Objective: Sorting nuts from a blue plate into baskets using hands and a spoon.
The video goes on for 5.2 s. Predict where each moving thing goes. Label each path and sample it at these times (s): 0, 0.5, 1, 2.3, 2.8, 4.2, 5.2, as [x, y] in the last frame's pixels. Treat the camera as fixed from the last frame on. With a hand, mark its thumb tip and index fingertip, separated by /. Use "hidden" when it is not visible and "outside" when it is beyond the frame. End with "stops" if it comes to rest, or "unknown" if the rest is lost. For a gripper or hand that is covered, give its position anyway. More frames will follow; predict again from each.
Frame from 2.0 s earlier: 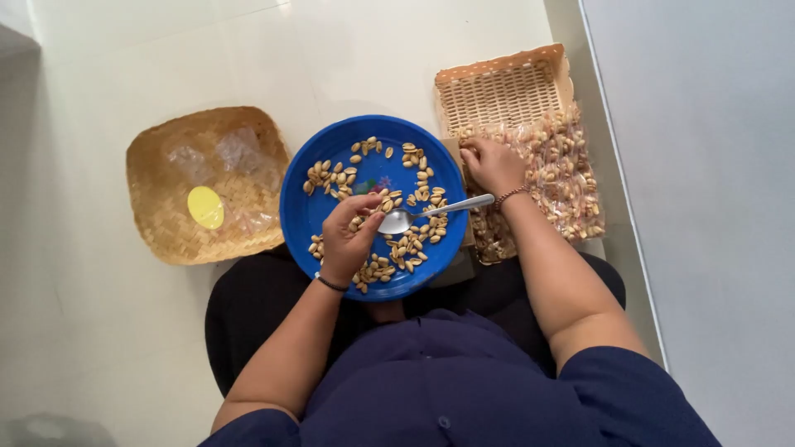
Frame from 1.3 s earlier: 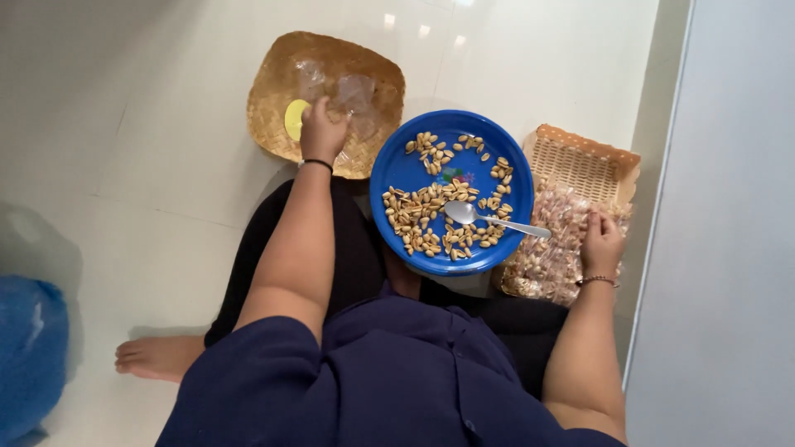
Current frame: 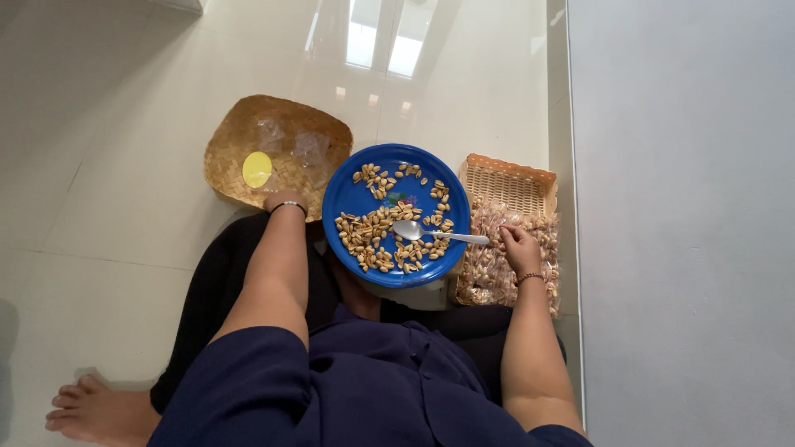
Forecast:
small clear plastic bag: [286, 184] [305, 150] [411, 208] [437, 227] [435, 231] [423, 226] [387, 191]
left hand: [297, 199]/[294, 203] [312, 163]/[303, 139] [411, 209]/[417, 173] [441, 243]/[439, 243] [441, 243]/[434, 249] [436, 235]/[429, 223] [402, 197]/[394, 188]
right hand: [502, 228]/[501, 225] [530, 225]/[528, 224] [463, 241]/[465, 226] [442, 248]/[447, 237] [439, 249]/[444, 239] [445, 231]/[444, 222] [466, 228]/[464, 224]

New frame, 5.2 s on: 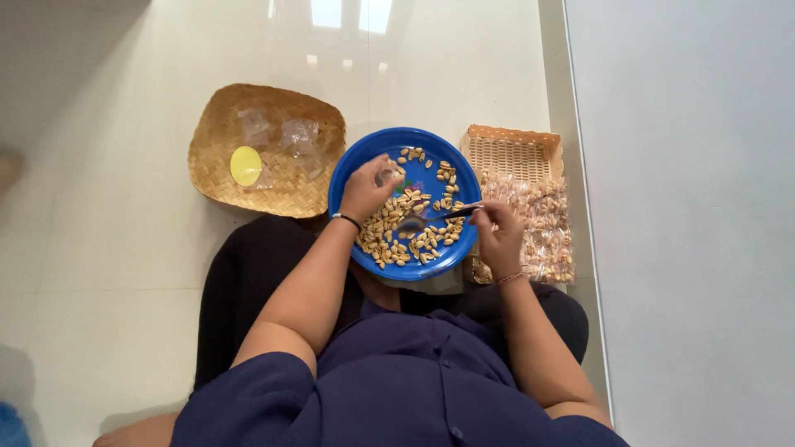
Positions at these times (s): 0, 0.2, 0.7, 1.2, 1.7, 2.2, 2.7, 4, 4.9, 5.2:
metal spoon: [437, 219] [430, 219] [486, 212] [459, 209] [457, 230] [498, 201] [469, 197] [473, 232] [502, 205] [477, 212]
small clear plastic bag: [388, 175] [388, 181] [385, 182] [395, 190] [401, 198] [411, 204] [418, 205] [410, 198] [422, 207] [426, 212]
left hand: [404, 180]/[394, 171] [406, 183]/[398, 176] [403, 184]/[396, 176] [413, 191]/[407, 187] [418, 195]/[414, 191] [429, 210]/[421, 203] [431, 218]/[418, 209] [427, 202]/[415, 194] [437, 215]/[429, 202] [431, 220]/[427, 208]
right hand: [478, 208]/[476, 204] [449, 216]/[441, 207] [522, 212]/[509, 225] [489, 217]/[475, 215] [488, 216]/[469, 225] [550, 189]/[522, 196] [492, 176]/[480, 190] [496, 208]/[490, 223] [545, 191]/[523, 199] [498, 207]/[488, 213]

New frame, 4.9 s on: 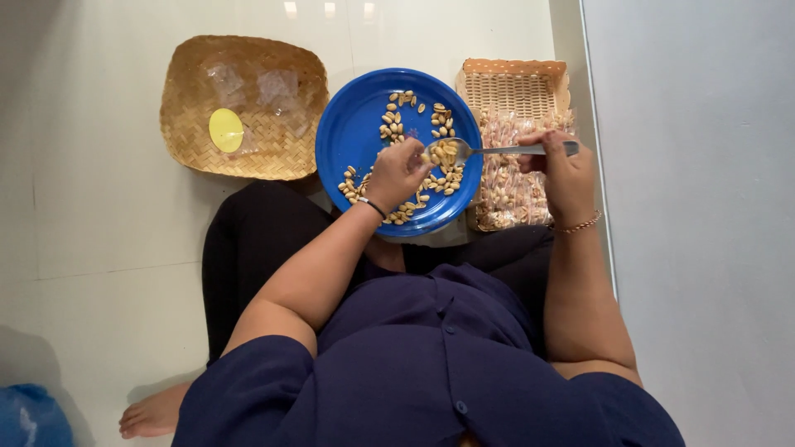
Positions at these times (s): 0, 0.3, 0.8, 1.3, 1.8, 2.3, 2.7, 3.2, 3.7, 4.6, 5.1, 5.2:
metal spoon: [503, 150] [475, 161] [496, 156] [470, 172] [496, 167] [469, 155] [464, 159] [488, 165] [455, 185] [434, 185] stops
left hand: [434, 167]/[424, 154] [428, 173]/[423, 160] [434, 166]/[425, 160] [422, 155]/[412, 152] [423, 154]/[411, 152] [429, 164]/[417, 153] [430, 162]/[422, 154] [425, 154]/[414, 148] [414, 154]/[421, 139] [434, 174]/[435, 159] [433, 160]/[431, 150] [433, 162]/[431, 151]
right hand: [550, 129]/[526, 141] [498, 152]/[487, 161] [531, 142]/[513, 153] [503, 161]/[487, 167] [539, 147]/[518, 159] [488, 147]/[481, 155] [486, 156]/[473, 161] [529, 151]/[508, 161] [490, 178]/[493, 175] [442, 148]/[445, 146] [439, 155]/[442, 156] [441, 155]/[442, 156]

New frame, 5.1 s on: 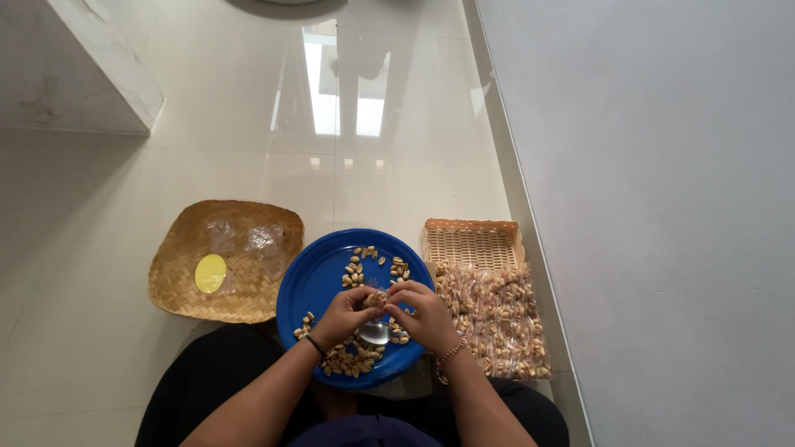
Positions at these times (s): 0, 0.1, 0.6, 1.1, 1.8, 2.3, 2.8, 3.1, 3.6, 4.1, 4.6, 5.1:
metal spoon: [385, 332] [385, 332] [385, 332] [394, 331] [406, 330] [404, 319] [394, 310] [423, 291] [433, 296] [383, 334] [419, 311] [415, 313]
small clear plastic bag: [375, 300] [376, 301] [377, 310] [374, 320] [320, 291] [339, 300] [344, 299] [331, 288] [352, 304] [354, 304] [360, 306] [374, 317]
left hand: [385, 308]/[384, 299] [386, 311]/[385, 300] [389, 318]/[390, 295] [390, 323]/[387, 322] [339, 279]/[329, 288] [358, 293]/[350, 300] [365, 293]/[358, 298] [354, 282]/[342, 278] [366, 299]/[361, 297] [380, 305]/[370, 297] [382, 310]/[375, 300] [393, 325]/[390, 314]
right hand: [385, 307]/[388, 307] [386, 306]/[387, 308] [386, 314]/[383, 313] [375, 326]/[377, 325] [435, 343]/[446, 331] [435, 296]/[433, 307] [419, 292]/[407, 296] [462, 280]/[445, 285] [485, 283]/[464, 282] [412, 339]/[403, 330] [451, 297]/[442, 304] [458, 300]/[468, 290]

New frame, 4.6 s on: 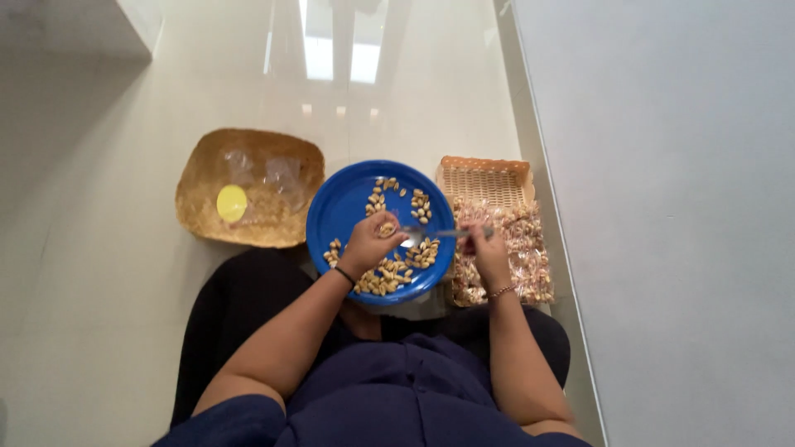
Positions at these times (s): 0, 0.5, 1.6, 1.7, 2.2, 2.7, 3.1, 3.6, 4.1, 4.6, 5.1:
small clear plastic bag: [386, 230] [398, 241] [406, 246] [406, 245] [409, 248] [418, 241] stops
left hand: [408, 233]/[400, 224] [416, 249]/[413, 239] [422, 256]/[418, 248] [421, 253]/[417, 247] [423, 256]/[426, 245] [420, 247]/[422, 238] [428, 262]/[425, 229] [419, 246]/[427, 233] [415, 239]/[421, 238] [421, 252]/[428, 241] [421, 252]/[425, 241]
right hand: [474, 222]/[463, 229] [477, 228]/[486, 220] [416, 251]/[412, 242] [416, 251]/[413, 244] [415, 251]/[414, 253] [424, 246]/[427, 244] [421, 250]/[424, 248] [424, 246]/[425, 243] [433, 247]/[425, 243] [426, 245]/[427, 243] [426, 246]/[424, 246]

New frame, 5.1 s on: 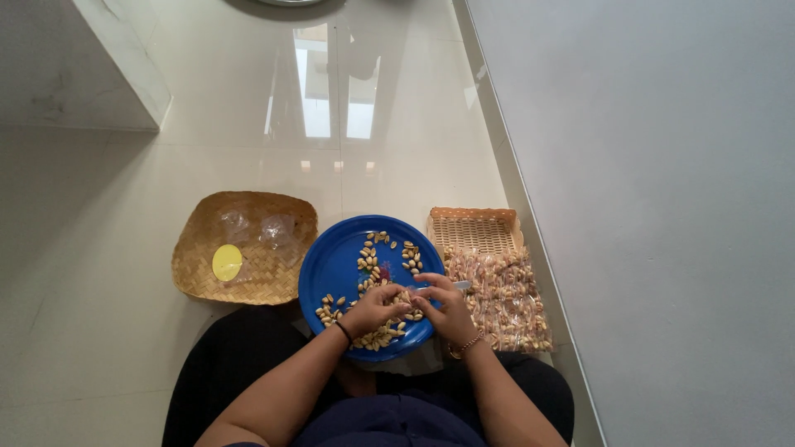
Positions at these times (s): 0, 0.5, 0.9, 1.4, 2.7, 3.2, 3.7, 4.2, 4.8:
small clear plastic bag: [405, 299] [409, 302] [407, 302] [406, 300] [403, 300] [406, 302] [403, 303] [403, 300] [420, 288]
right hand: [414, 298]/[413, 298] [415, 300]/[414, 298] [412, 297]/[418, 297] [411, 298]/[416, 299] [412, 307]/[412, 304] [411, 302]/[413, 298] [409, 307]/[406, 303] [414, 299]/[414, 300] [424, 288]/[428, 292]

